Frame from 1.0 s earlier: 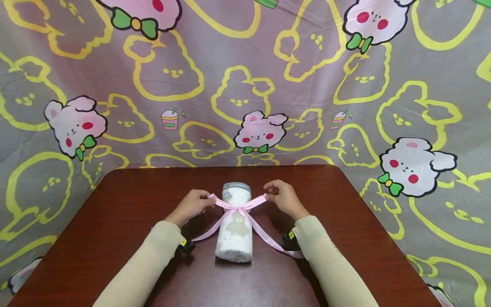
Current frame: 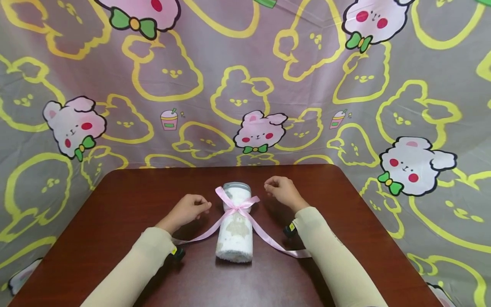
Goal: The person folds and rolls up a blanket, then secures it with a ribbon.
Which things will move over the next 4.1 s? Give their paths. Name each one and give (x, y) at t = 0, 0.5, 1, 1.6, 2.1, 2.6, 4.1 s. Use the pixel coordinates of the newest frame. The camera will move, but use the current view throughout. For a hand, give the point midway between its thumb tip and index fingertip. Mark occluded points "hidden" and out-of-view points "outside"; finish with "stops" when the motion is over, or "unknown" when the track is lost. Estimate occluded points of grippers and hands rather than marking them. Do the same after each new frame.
left hand: (209, 208) (215, 233) (226, 236) (230, 233) (231, 231) (213, 216) (169, 234)
right hand: (265, 187) (254, 208) (248, 211) (246, 208) (244, 206) (252, 210) (289, 217)

